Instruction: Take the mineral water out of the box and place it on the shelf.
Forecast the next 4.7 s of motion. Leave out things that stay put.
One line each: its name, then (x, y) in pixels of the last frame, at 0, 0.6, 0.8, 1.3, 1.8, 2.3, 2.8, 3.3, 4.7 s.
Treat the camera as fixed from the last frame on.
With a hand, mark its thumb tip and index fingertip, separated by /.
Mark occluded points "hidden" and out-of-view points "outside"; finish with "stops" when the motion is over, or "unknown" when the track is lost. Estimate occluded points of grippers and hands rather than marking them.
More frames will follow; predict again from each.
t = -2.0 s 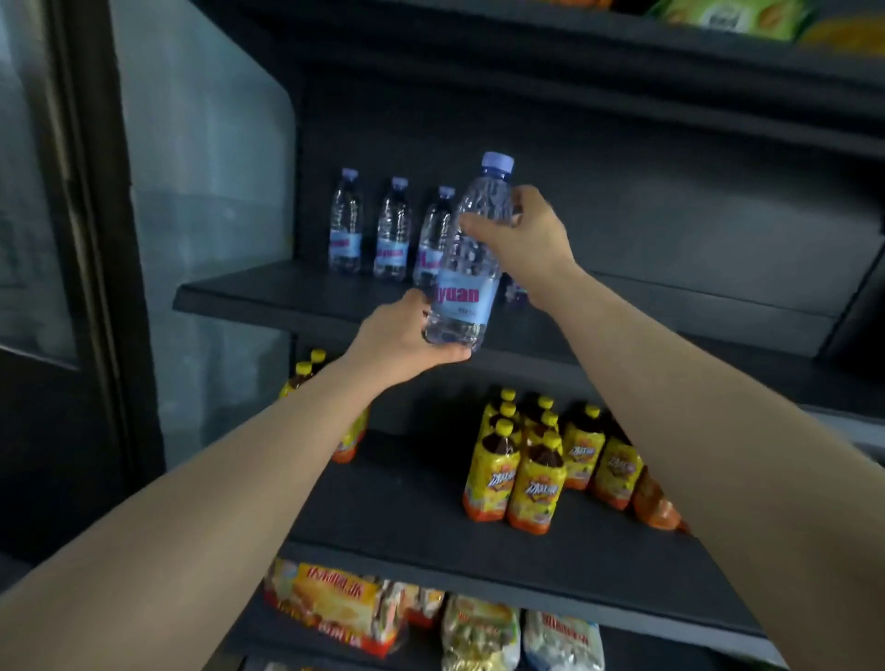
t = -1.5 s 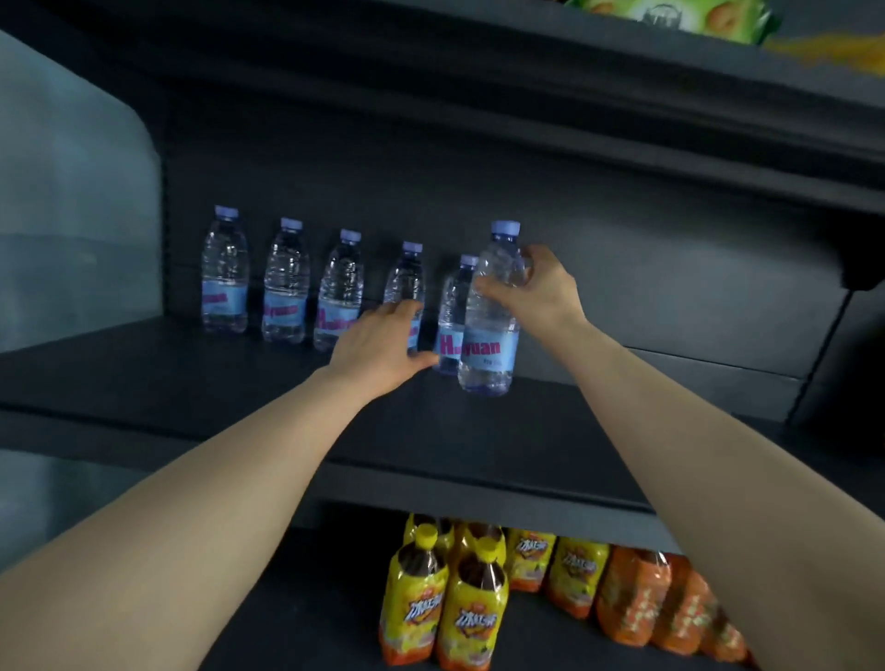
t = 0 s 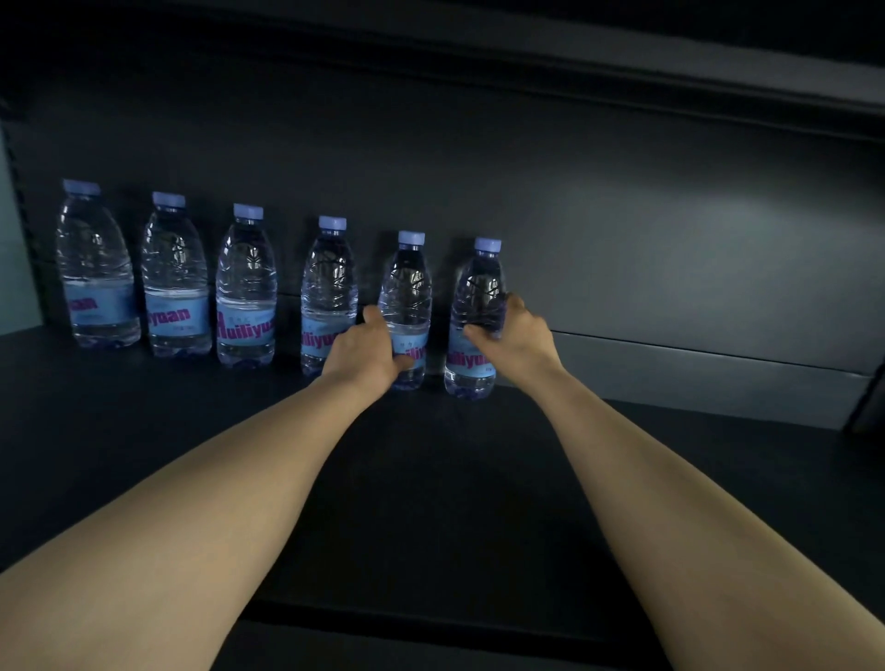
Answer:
left hand: (411, 360)/(382, 326) (404, 358)/(378, 319) (384, 366)/(361, 321) outside/(5, 574) outside outside outside outside outside
right hand: (469, 327)/(495, 315) (483, 336)/(511, 314) (463, 357)/(486, 324) (134, 652)/(168, 590) outside outside outside outside outside

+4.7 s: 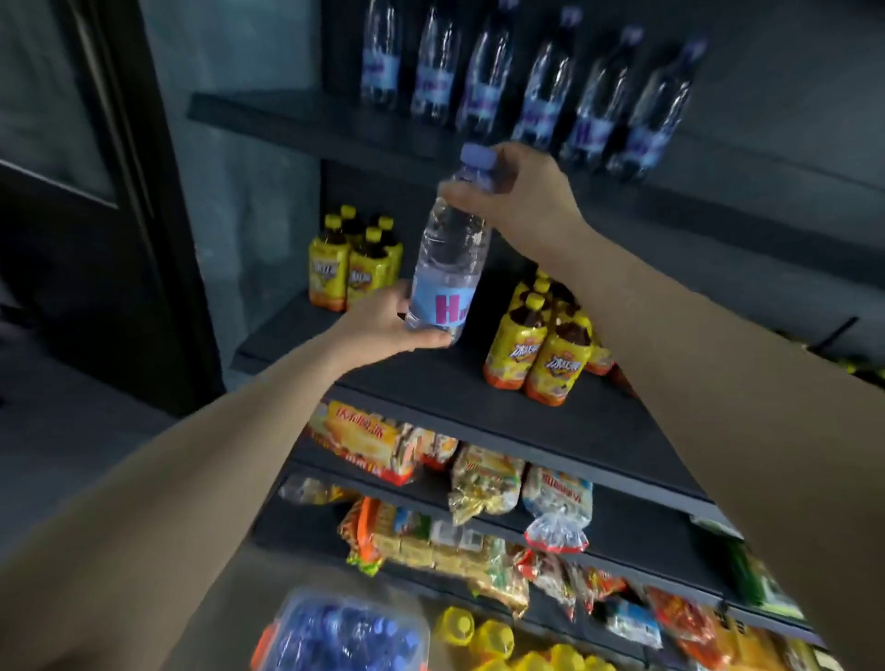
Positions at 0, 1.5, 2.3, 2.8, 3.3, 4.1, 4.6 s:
clear water bottle with blue label: (452, 249) (716, 144) (708, 140) stops
left hand: (453, 342)/(445, 303) (648, 152)/(667, 111) (649, 170)/(672, 133) (655, 152)/(666, 128) (669, 131)/(678, 107) (421, 387)/(427, 357) (340, 578)/(347, 553)
right hand: (442, 187)/(469, 176) (720, 107)/(772, 84) (707, 135)/(743, 127) (722, 143)/(756, 129) (702, 166)/(726, 153) (452, 401)/(466, 381) (388, 575)/(387, 543)

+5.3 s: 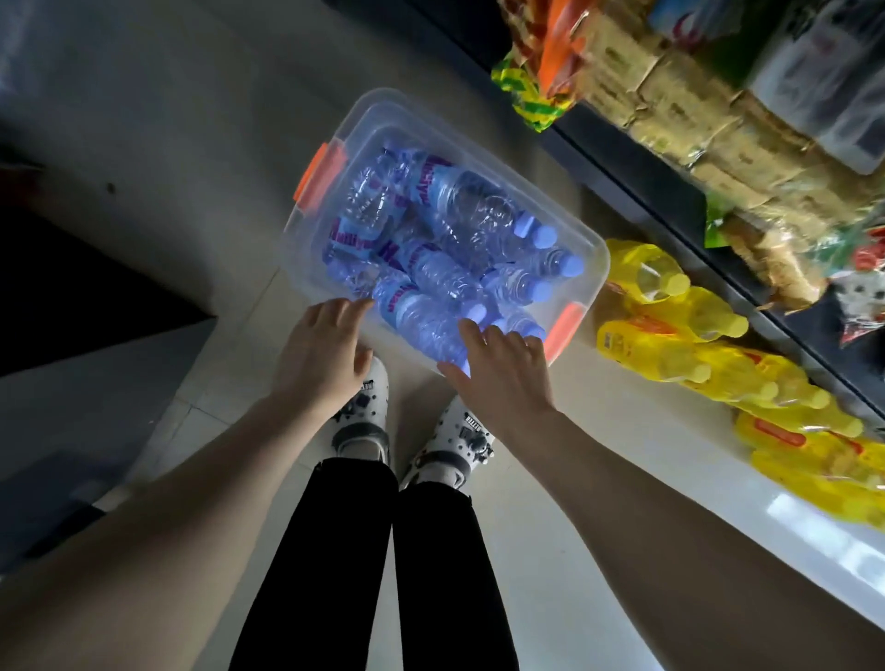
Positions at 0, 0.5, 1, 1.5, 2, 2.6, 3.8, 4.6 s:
clear water bottle with blue label: (419, 320) (419, 320) (426, 317) (710, 81) hidden hidden hidden hidden
left hand: (362, 357)/(364, 303) (388, 329)/(366, 306) (381, 324)/(368, 300) (313, 343)/(313, 234) unknown
right hand: (447, 370)/(475, 332) (435, 357)/(462, 324) (435, 344)/(459, 312) unknown

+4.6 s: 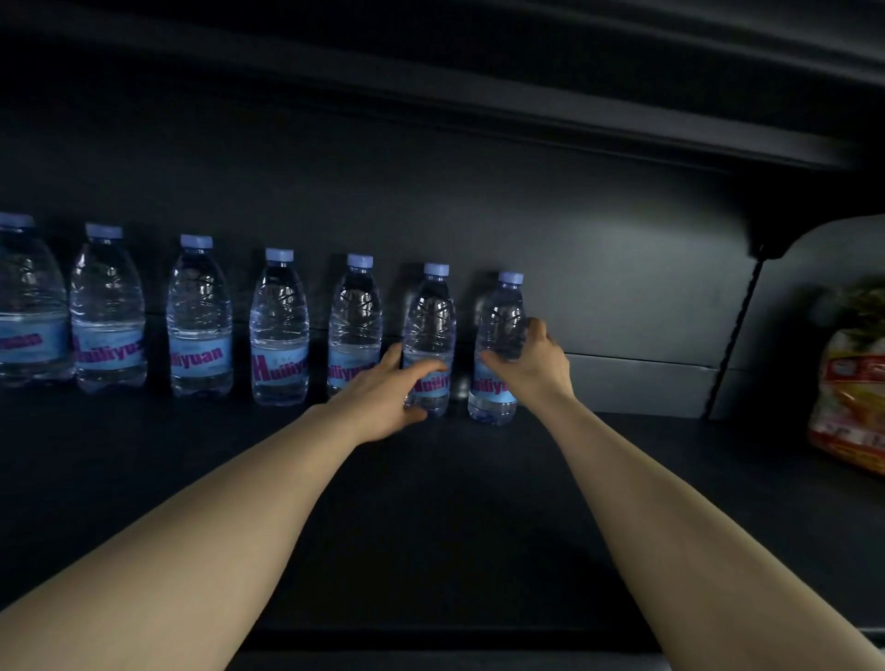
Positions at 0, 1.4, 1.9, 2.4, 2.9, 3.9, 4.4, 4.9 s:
left hand: (424, 415)/(448, 361) outside outside outside outside outside unknown
right hand: (484, 351)/(519, 336) outside/(217, 609) outside outside outside outside outside outside

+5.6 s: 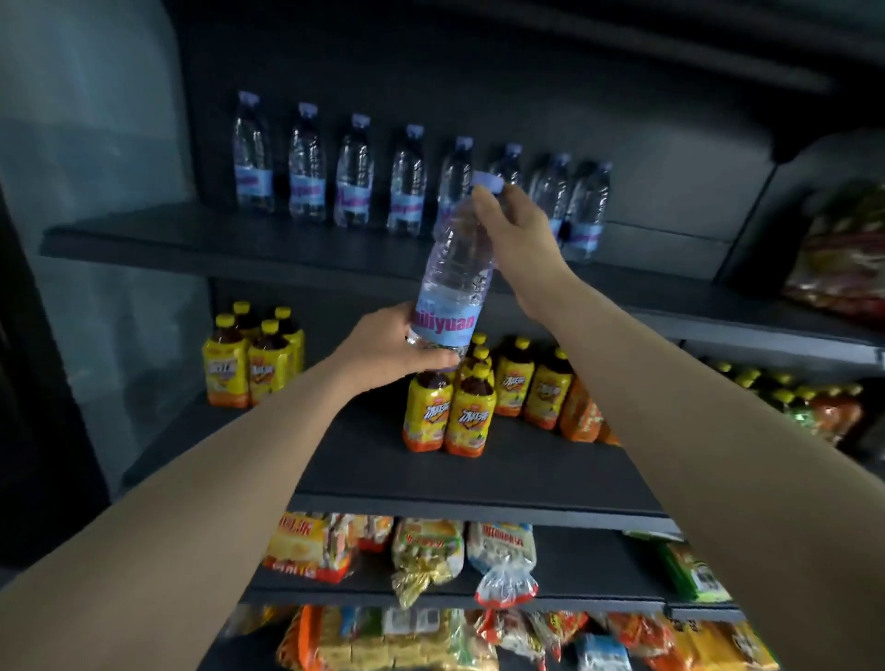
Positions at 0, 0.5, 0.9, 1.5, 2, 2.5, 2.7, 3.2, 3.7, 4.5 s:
clear water bottle with blue label: (456, 270) (581, 201) (643, 198) (643, 223) (627, 221) (624, 221) (623, 220) (626, 214) (626, 214) hidden
left hand: (457, 360)/(448, 324) (587, 263)/(576, 243) (596, 233)/(585, 210) (589, 248)/(600, 214) (587, 249)/(603, 215) (588, 248)/(605, 213) (587, 247)/(599, 215) (577, 220)/(579, 197) (478, 251)/(477, 223) (275, 551)/(274, 529)
right hand: (474, 190)/(470, 200) (582, 175)/(590, 184) (639, 177)/(657, 176) (641, 208)/(653, 206) (627, 208)/(634, 201) (623, 219)/(637, 206) (625, 222)/(642, 208) (620, 230)/(625, 209) (534, 263)/(540, 239) (333, 546)/(329, 525)

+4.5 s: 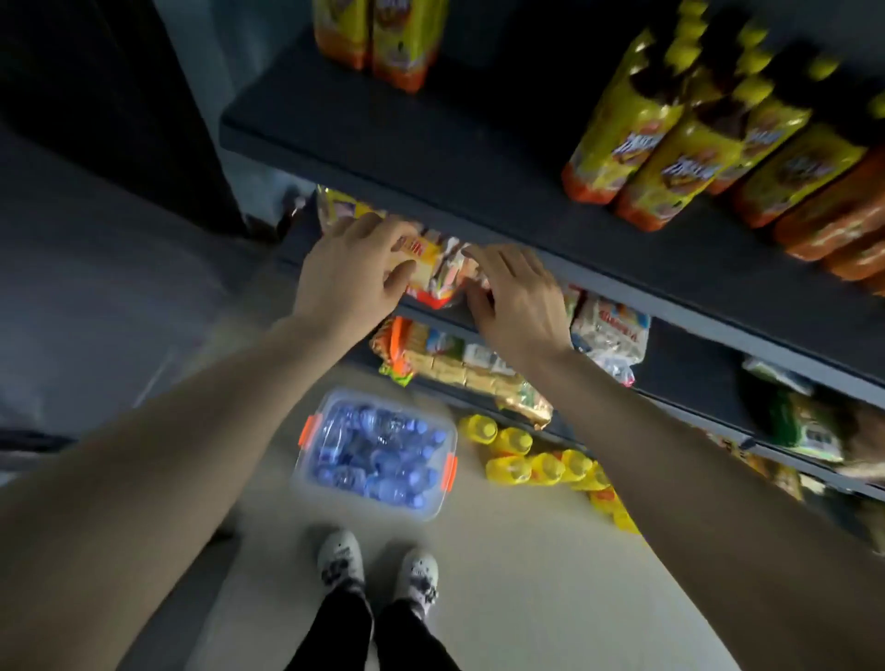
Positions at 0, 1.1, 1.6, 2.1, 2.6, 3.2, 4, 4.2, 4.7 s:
clear water bottle with blue label: (387, 427) (387, 427) (379, 421) (390, 413) (406, 298) outside hidden outside outside
left hand: (407, 263)/(407, 235) (348, 485)/(345, 475) (346, 478)/(343, 481) (334, 498)/(331, 487) (370, 399)/(353, 354) (485, 49)/outside outside outside outside
right hand: (476, 279)/(473, 252) (400, 435)/(399, 418) (406, 435)/(401, 417) (397, 402)/(391, 396) (428, 237)/(426, 195) unknown

